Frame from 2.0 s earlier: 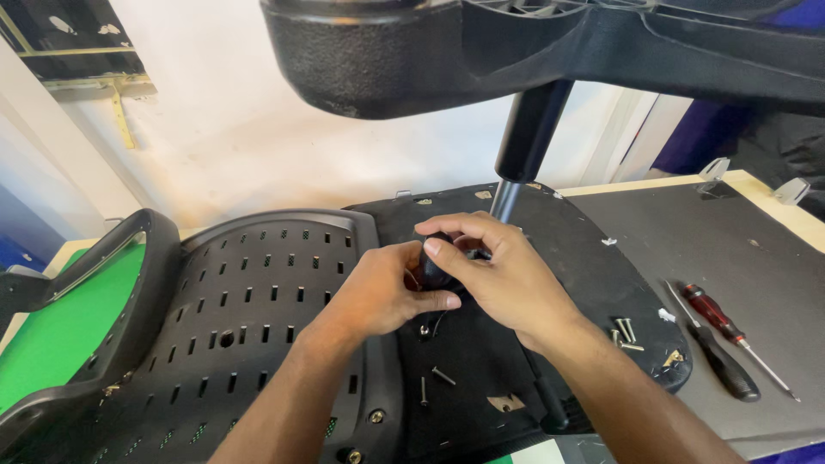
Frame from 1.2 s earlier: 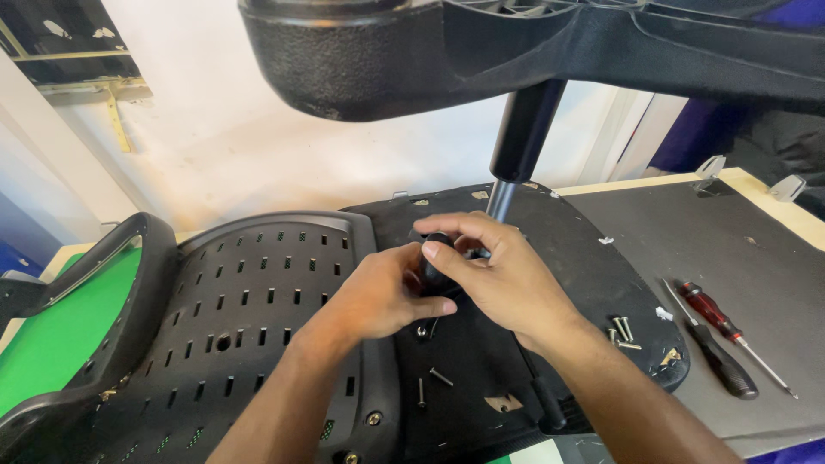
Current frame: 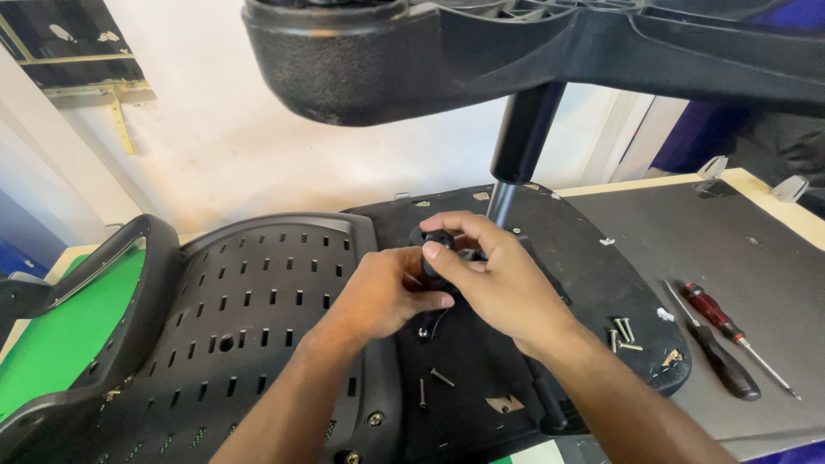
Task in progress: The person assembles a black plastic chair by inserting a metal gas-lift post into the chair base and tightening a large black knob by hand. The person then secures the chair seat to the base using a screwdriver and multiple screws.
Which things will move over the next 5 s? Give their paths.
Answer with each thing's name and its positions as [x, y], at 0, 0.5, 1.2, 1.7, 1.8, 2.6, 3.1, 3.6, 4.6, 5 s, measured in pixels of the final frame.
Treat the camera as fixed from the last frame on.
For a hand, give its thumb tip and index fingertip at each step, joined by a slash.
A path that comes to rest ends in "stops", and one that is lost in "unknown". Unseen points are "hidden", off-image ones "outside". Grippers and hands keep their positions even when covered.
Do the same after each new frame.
black-handled screwdriver: [434, 264] [431, 264] [394, 253] [386, 269] [391, 273] [412, 273] [516, 270] [589, 295] [477, 333] [434, 344]
silver screw: [423, 333] [423, 333] [423, 333] [419, 333] [420, 329] [444, 307] [557, 303] [631, 332] hidden hidden
black plastic office chair: [398, 311] [398, 311] [398, 311] [398, 311] [398, 311] [398, 311] [398, 311] [398, 311] [398, 311] [373, 314]
left hand: [449, 301]/[447, 273] [444, 302]/[448, 281] [424, 280]/[396, 259] [419, 292]/[394, 287] [419, 298]/[396, 290] [445, 294]/[426, 285] [539, 278]/[509, 265] [607, 303]/[600, 321] outside/[431, 400] outside
right hand: [430, 248]/[421, 230] [437, 244]/[433, 221] [436, 298]/[429, 287] [413, 346]/[427, 333] [416, 339]/[427, 334] [446, 309]/[439, 310] [555, 313]/[555, 300] [610, 336]/[616, 325] [449, 350]/[461, 356] [415, 353]/[425, 363]

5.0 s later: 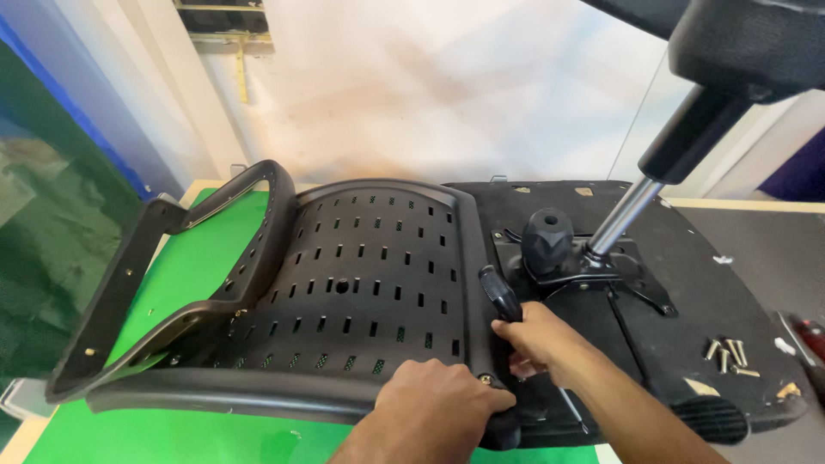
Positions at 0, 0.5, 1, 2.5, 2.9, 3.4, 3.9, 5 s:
black-handled screwdriver: [513, 316] [492, 302] [507, 286] [489, 179] [489, 176] [495, 177] stops
black plastic office chair: [487, 280] [474, 273] [479, 269] [469, 296] stops
left hand: [470, 424]/[505, 411] [472, 411]/[497, 401] [492, 454]/[495, 394] [492, 200]/[489, 193] [494, 197]/[494, 186] [495, 199]/[499, 189] [497, 199]/[502, 189] [496, 204]/[494, 198]
right hand: [496, 323]/[503, 333] [477, 311]/[486, 323] [491, 293]/[502, 295] [482, 181]/[496, 154] [484, 173]/[497, 142] [486, 176]/[503, 146] [493, 174]/[514, 148] [494, 160]/[511, 145]

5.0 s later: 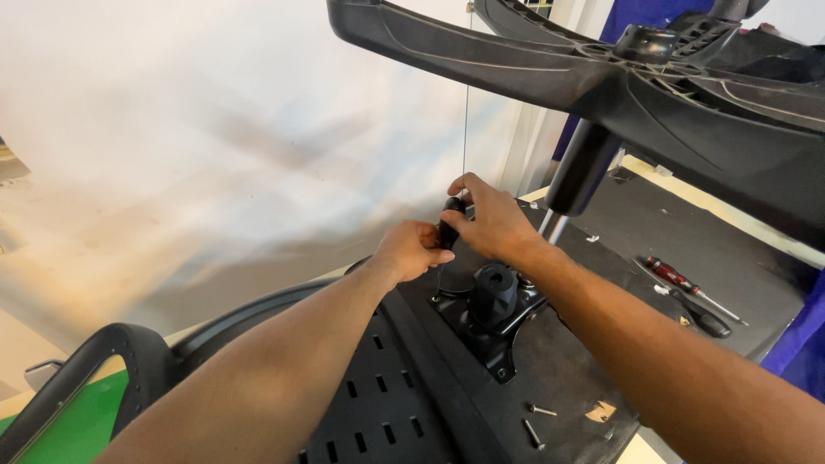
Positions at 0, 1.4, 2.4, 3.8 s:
left hand: [450, 257]/[443, 248] [452, 254]/[451, 235] stops
right hand: [444, 216]/[455, 194] [456, 217]/[450, 197] [450, 212]/[444, 196] [458, 203]/[457, 194]

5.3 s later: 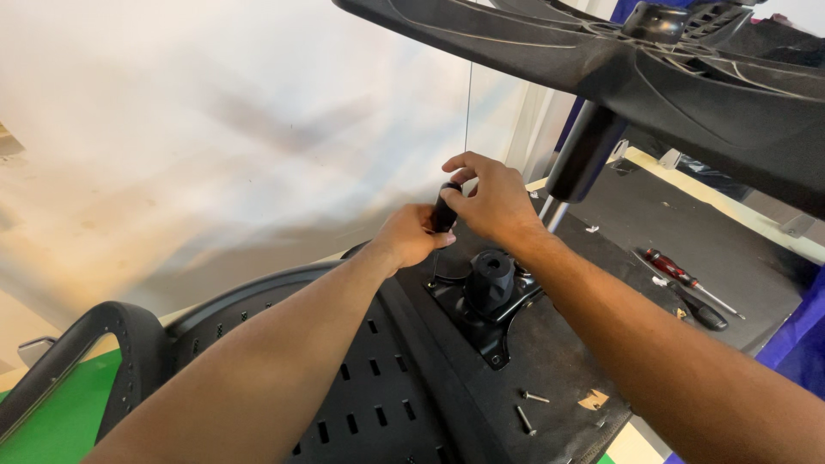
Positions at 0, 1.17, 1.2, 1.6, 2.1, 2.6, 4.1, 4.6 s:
left hand: [453, 239]/[447, 226] [454, 240]/[441, 222] [453, 239]/[443, 222] [460, 243]/[431, 230] [453, 245]/[436, 230] stops

